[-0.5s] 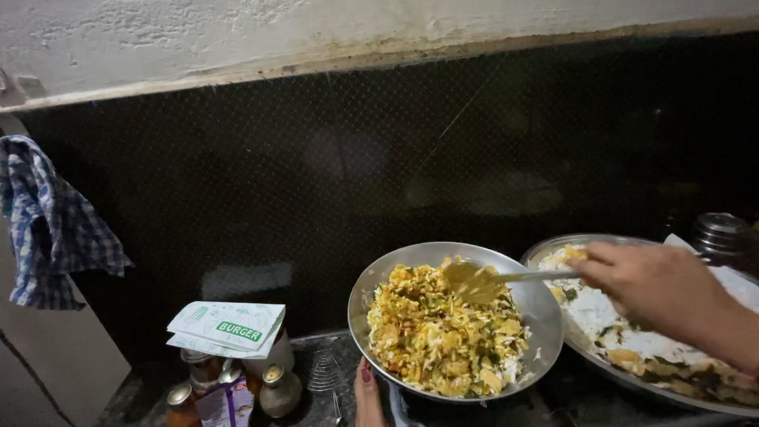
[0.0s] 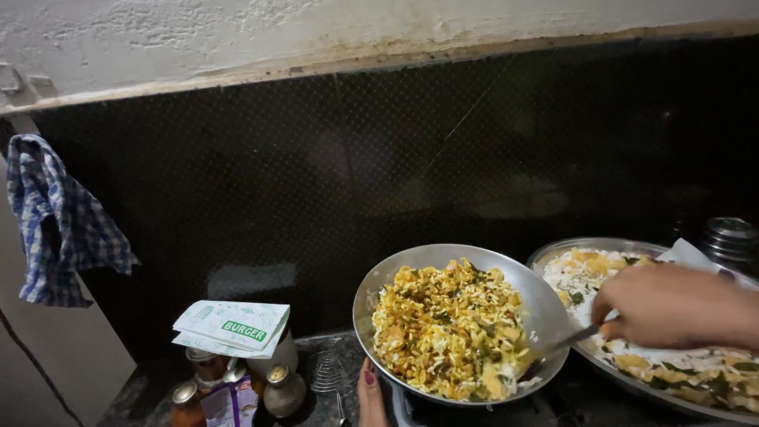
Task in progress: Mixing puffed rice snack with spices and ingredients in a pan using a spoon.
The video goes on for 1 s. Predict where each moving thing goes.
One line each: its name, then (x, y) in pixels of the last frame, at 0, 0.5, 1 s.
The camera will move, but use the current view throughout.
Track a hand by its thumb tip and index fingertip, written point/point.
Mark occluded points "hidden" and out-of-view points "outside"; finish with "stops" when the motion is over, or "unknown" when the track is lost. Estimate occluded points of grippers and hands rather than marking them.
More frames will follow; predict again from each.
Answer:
metal serving spoon: (546, 349) (463, 323) (510, 299)
left hand: (366, 376)/(378, 345) (365, 377)/(370, 354) (364, 358)/(376, 347)
right hand: (612, 340)/(608, 334) (521, 325)/(534, 337) (580, 307)/(569, 301)

